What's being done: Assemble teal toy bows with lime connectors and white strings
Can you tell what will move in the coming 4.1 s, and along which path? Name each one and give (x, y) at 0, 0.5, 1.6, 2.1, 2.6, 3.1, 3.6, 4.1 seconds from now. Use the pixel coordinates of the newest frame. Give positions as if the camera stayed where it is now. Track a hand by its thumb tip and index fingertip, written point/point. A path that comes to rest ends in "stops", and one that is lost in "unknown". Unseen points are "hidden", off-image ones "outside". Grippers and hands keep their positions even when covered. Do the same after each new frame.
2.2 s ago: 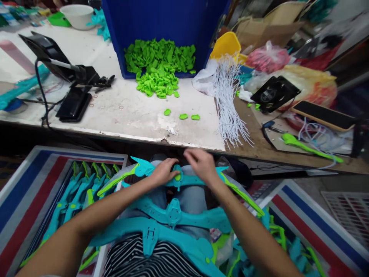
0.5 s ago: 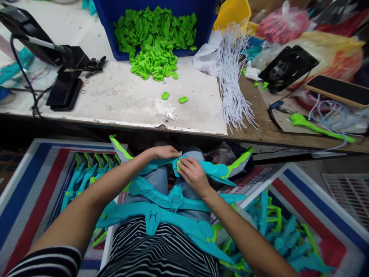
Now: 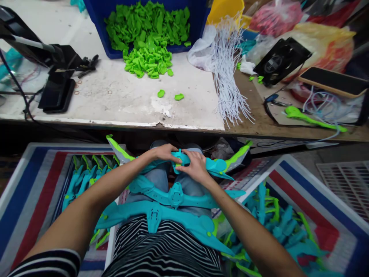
teal toy bow with lime tips: (176, 195) (176, 195) (175, 206) (179, 202) (180, 201) (177, 197) stops
lime plastic connector: (179, 97) (179, 97) (179, 97) (178, 96) (191, 113) (189, 126) (175, 196) (175, 196)
left hand: (183, 163)/(174, 159) (181, 165)/(176, 159) (166, 165)/(178, 159) (173, 178)/(176, 171) (182, 197)/(175, 192) (179, 188)/(175, 189) (182, 189)/(172, 188) (182, 194)/(173, 187)
right hand: (174, 164)/(180, 151) (173, 168)/(177, 152) (170, 189)/(171, 196) (179, 98)/(177, 94) (192, 112)/(191, 107) (185, 133)/(187, 126) (176, 200)/(173, 194) (172, 197)/(175, 178)

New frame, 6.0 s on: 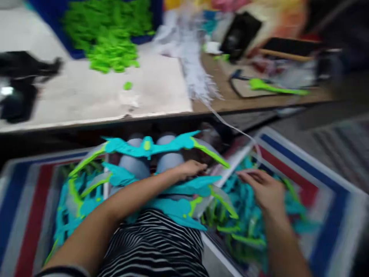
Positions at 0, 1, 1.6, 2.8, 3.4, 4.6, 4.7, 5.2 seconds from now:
teal toy bow with lime tips: (148, 147) (158, 146) (154, 145) (156, 142) (154, 142) (136, 154) (139, 152) (149, 150)
white string: hidden (241, 132) (167, 152) (127, 153) (125, 148) (104, 143) (108, 144) (135, 151)
left hand: (209, 168)/(210, 175) (231, 173)/(229, 176) (90, 132)/(86, 138) (75, 137)/(81, 137) (75, 128)/(81, 129) (81, 139)/(86, 135) (77, 134)/(85, 133) (62, 136)/(66, 134)

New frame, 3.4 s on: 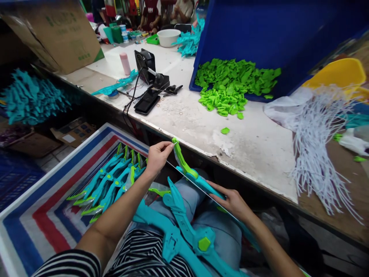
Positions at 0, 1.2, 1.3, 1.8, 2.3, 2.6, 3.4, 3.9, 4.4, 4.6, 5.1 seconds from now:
teal toy bow with lime tips: (222, 198) (203, 201) (205, 201) (215, 207) (221, 210) (224, 212) (229, 216) (233, 221) stops
white string: (202, 190) (187, 171) (191, 176) (229, 215) (232, 213) (237, 209) (250, 218) (253, 224) (258, 224) (260, 227) (265, 230)
left hand: (174, 144)/(174, 145) (169, 153)/(174, 152) (170, 149)/(175, 151) (163, 144)/(166, 145) (171, 145)/(170, 147) (170, 142)/(170, 146) (176, 147)/(178, 149) (178, 149)/(180, 151) (180, 148)/(182, 150) (183, 149)/(184, 154) (184, 149)/(184, 152)

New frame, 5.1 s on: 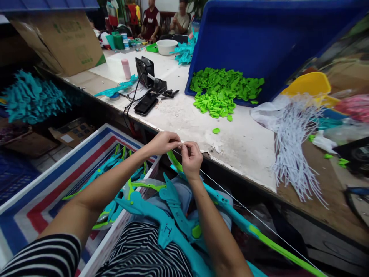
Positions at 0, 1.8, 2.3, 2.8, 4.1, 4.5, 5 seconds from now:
teal toy bow with lime tips: (221, 202) (113, 192) (110, 189) (104, 183) hidden hidden hidden
teal toy bow with lime tips: (195, 230) hidden (183, 226) (194, 194) (218, 192) (212, 199) (209, 197)
lime plastic connector: (216, 131) (216, 131) (216, 131) (216, 131) (233, 147) (239, 158) (224, 182)
white string: (245, 208) (88, 200) hidden hidden hidden hidden hidden
left hand: (180, 144)/(180, 148) (112, 196)/(109, 194) unknown

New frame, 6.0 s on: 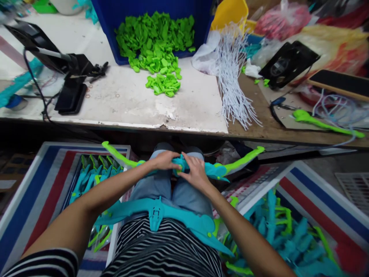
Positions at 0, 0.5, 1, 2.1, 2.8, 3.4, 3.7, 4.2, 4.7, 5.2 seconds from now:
teal toy bow with lime tips: (156, 213) (159, 213) (160, 214) (174, 200) (173, 204) (174, 202) (177, 203) (173, 201) (172, 198) (173, 197)
lime plastic connector: hidden hidden (185, 104) (198, 117) (173, 205) (179, 199) (187, 195) (175, 205) (171, 197) (171, 203)
left hand: (181, 169)/(180, 162) (174, 198)/(177, 188) (173, 221)/(171, 205) (178, 195)/(178, 183) (171, 189)/(174, 186) (173, 198)/(174, 184) (171, 219)/(178, 197) (178, 196)/(172, 197) (175, 203)/(175, 197) (176, 203)/(169, 198)
right hand: (179, 170)/(179, 154) (172, 96)/(172, 92) (188, 105)/(184, 103) (198, 118)/(193, 114) (174, 209)/(169, 203) (180, 204)/(176, 196) (188, 198)/(185, 191) (178, 213)/(172, 205) (173, 207)/(169, 201) (169, 204)/(170, 184)

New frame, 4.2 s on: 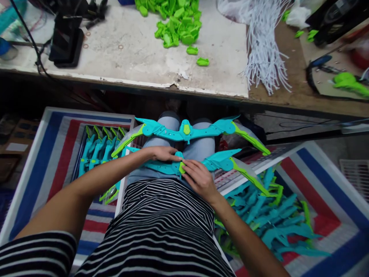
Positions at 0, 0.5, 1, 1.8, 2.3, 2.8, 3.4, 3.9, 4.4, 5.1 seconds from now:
teal toy bow with lime tips: (186, 131) (186, 131) (186, 131) (186, 131) (186, 131) (186, 131) (186, 131) (186, 131) (188, 124) (181, 136)
teal toy bow with lime tips: (180, 165) (179, 162) (179, 163) (180, 165) (182, 172) (183, 169) (182, 170) (182, 168) (183, 179) (180, 163)
lime plastic connector: (182, 168) (178, 162) (177, 167) hidden hidden hidden hidden hidden hidden hidden
lime plastic connector: (202, 62) (202, 62) (202, 62) (202, 62) (214, 67) (217, 70) (181, 169) (180, 172) hidden hidden
left hand: (186, 160)/(179, 162) (182, 165)/(181, 162) (183, 165)/(176, 162) (179, 173)/(189, 168) (185, 175)/(180, 163) (186, 165)/(182, 164) (185, 159)/(180, 164) (183, 169)/(182, 162) (181, 183)/(184, 172) (174, 178)/(186, 180)
right hand: (184, 174)/(179, 167) (179, 169)/(176, 164) (175, 169)/(177, 151) (202, 88)/(198, 85) (218, 64)/(216, 66) (216, 76)/(213, 75) (182, 174)/(177, 171) (178, 173)/(182, 157) (201, 142)/(199, 132) (191, 140)/(186, 132)

